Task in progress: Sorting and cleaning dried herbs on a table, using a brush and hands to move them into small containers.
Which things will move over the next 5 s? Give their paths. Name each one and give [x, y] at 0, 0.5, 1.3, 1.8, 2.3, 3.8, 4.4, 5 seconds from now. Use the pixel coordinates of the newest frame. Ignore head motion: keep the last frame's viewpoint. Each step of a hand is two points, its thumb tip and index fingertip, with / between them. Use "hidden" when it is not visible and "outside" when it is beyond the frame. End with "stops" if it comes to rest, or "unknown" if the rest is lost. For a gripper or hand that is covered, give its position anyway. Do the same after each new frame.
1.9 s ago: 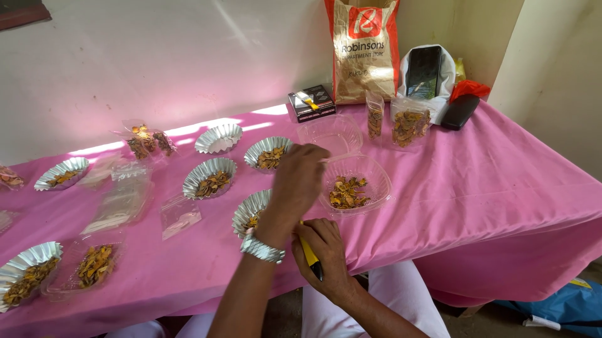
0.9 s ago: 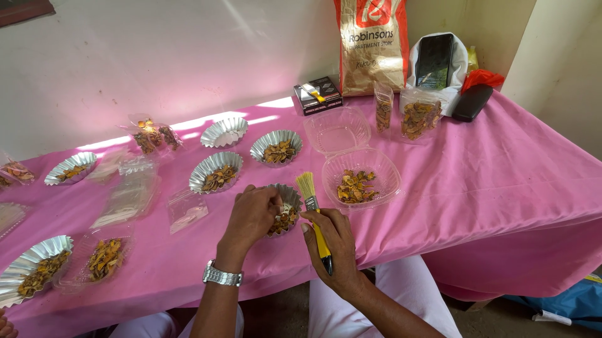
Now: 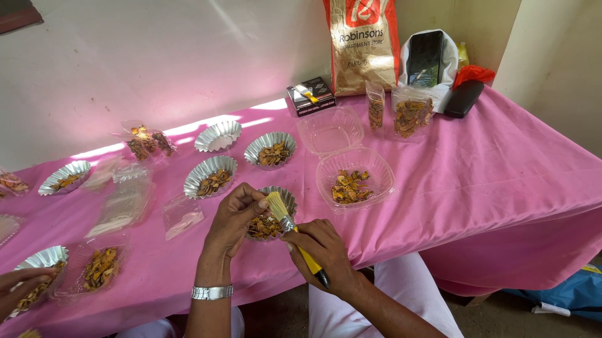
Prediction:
yellow-handled paintbrush: [296, 238] [297, 237] [306, 229] [299, 235] [305, 245] [309, 224] [300, 234] [297, 237]
left hand: [267, 202]/[262, 203] [268, 202]/[263, 202] [261, 201]/[261, 201] [269, 205]/[266, 200] [322, 169]/[321, 171] [264, 211]/[267, 217] [265, 209]/[271, 200] [262, 209]/[262, 202]
right hand: [291, 243]/[285, 239] [293, 241]/[284, 236] [301, 233]/[293, 223] [296, 240]/[288, 235] [298, 239]/[289, 231] [302, 231]/[297, 218] [295, 241]/[287, 230] [294, 241]/[283, 235]

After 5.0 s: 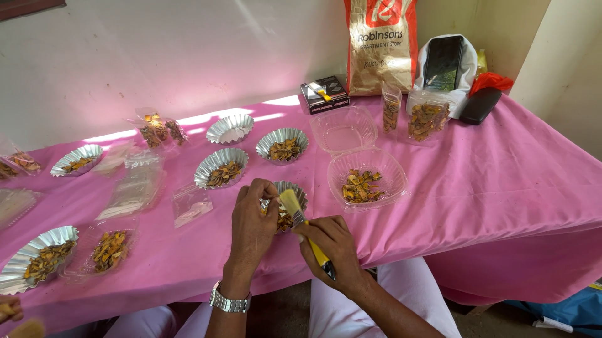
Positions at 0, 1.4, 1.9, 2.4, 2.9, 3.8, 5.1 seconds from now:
yellow-handled paintbrush: [308, 234] [309, 232] [317, 245] [322, 221] stops
left hand: [274, 204]/[274, 198] [270, 196]/[272, 192] [340, 172]/[347, 183] [265, 183]/[270, 188] [275, 209]/[276, 211] [269, 207]/[276, 205] [265, 196]/[271, 192]
right hand: [304, 238]/[294, 232] [306, 236]/[298, 230] [307, 237]/[305, 232] [316, 228]/[311, 213] stops

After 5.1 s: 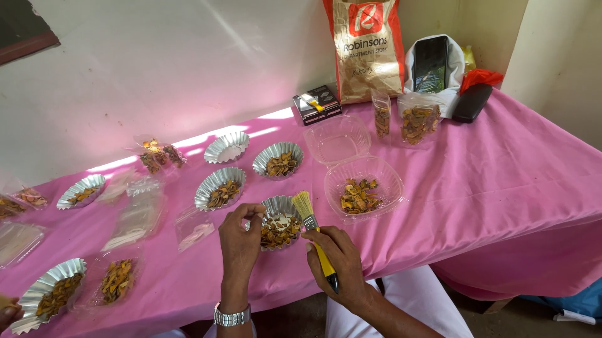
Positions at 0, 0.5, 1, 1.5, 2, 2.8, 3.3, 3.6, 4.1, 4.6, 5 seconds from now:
yellow-handled paintbrush: [316, 240] [314, 241] [305, 249] [300, 252] [307, 246] [308, 244] [316, 259] [316, 237] [315, 239] [315, 240] [310, 247]
small dried herb slice: [261, 214] [256, 218] [263, 220] [267, 222] [274, 218] [271, 214] hidden hidden hidden hidden hidden
left hand: [260, 214]/[266, 210] [253, 221]/[260, 213] [261, 220]/[263, 215] [264, 224]/[268, 217] [268, 221]/[271, 216] [268, 217]/[270, 211] [331, 183]/[343, 184] [271, 185]/[275, 193] [258, 217]/[263, 220] [262, 219]/[261, 222] [268, 216]/[270, 222]
right hand: [313, 249]/[304, 233] [310, 248]/[302, 236] [303, 255]/[293, 248] [299, 258]/[288, 253] [305, 253]/[295, 244] [305, 249]/[296, 240] [308, 256]/[305, 246] [312, 243]/[303, 231] [309, 244]/[301, 233] [312, 244]/[304, 235] [306, 253]/[298, 246]

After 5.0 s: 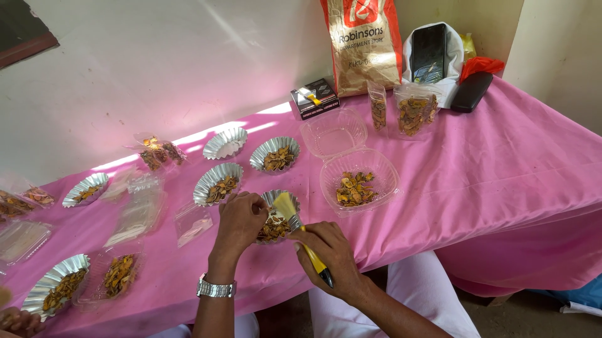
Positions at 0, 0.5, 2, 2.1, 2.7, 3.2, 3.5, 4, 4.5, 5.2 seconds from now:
yellow-handled paintbrush: [303, 238] [298, 241] [295, 214] [296, 213] [292, 217] [294, 214] [285, 229] [284, 235] [289, 213] [292, 214]
small dried herb slice: [266, 209] [268, 207] [279, 221] [281, 220] [274, 224] [266, 217] [254, 211] [251, 208] [270, 216] [278, 220]
left hand: [265, 210]/[267, 215] [266, 209]/[271, 209] [277, 226]/[276, 225] [278, 222]/[274, 232] [270, 225]/[274, 228] [262, 220]/[266, 226] [254, 211]/[257, 214] [251, 210]/[253, 214] [266, 218]/[269, 225] [276, 220]/[279, 223]
right hand: [300, 244]/[291, 238] [296, 247]/[287, 242] [283, 220]/[282, 216] [287, 218]/[283, 213] [285, 224]/[278, 219] [284, 218]/[281, 214] [280, 232]/[271, 231] [281, 239]/[271, 236] [279, 222]/[276, 211] [281, 218]/[280, 211]

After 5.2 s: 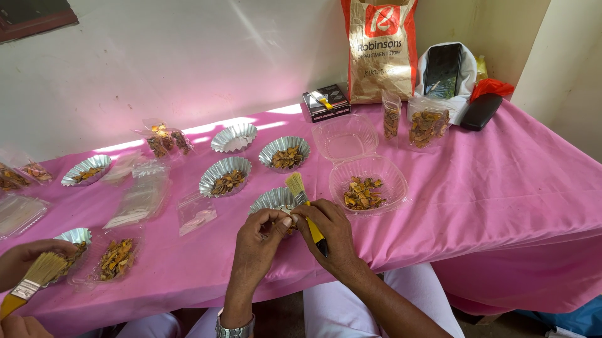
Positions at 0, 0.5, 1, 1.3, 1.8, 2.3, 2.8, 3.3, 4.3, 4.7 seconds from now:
yellow-handled paintbrush: [307, 213] [298, 227] [295, 233] [296, 229] [309, 235] [305, 226] [328, 210] [329, 224] [325, 228] [324, 228]
small dried herb slice: [292, 219] [270, 210] [259, 206] [261, 205] hidden hidden hidden hidden hidden hidden
left hand: [290, 219]/[291, 222] [269, 210]/[271, 214] [258, 207]/[260, 209] [259, 207]/[261, 208] [309, 178]/[312, 180] [348, 178]/[339, 182] [273, 215]/[281, 213] [280, 207]/[282, 206] [271, 209]/[272, 212] [275, 212]/[278, 212]
right hand: [296, 216]/[295, 209] [294, 233]/[286, 229] [290, 241]/[282, 237] [291, 235]/[285, 232] [300, 226]/[301, 226] [303, 242]/[302, 225] [318, 212]/[312, 211] [322, 228]/[315, 222] [319, 235]/[312, 226] [316, 235]/[310, 226]

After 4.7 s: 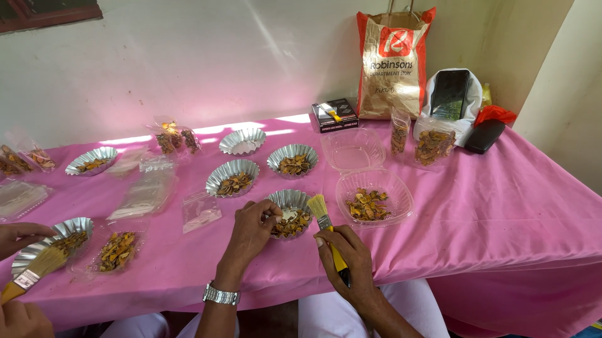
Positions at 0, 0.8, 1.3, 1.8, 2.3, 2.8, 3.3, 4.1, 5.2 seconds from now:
yellow-handled paintbrush: [329, 238] [299, 248] [295, 249] [306, 246] [302, 247] [298, 253] [304, 246] [301, 252] [308, 247]
small dried herb slice: [277, 217] [263, 221] [265, 224] [268, 226] [268, 224] [268, 227] [267, 226] [263, 225] [270, 218]
left hand: [279, 218]/[282, 219] [262, 222]/[261, 214] [264, 227]/[262, 223] [267, 227]/[264, 225] [266, 227]/[269, 221] [266, 229]/[266, 225] [265, 228]/[266, 223] [262, 223]/[266, 220] [268, 219]/[268, 212]
right hand: [321, 243]/[316, 234] [294, 253]/[288, 238] [292, 255]/[283, 242] [300, 251]/[294, 236] [301, 255]/[294, 238] [293, 259]/[284, 245] [299, 254]/[293, 238] [296, 258]/[290, 246] [302, 250]/[298, 237]

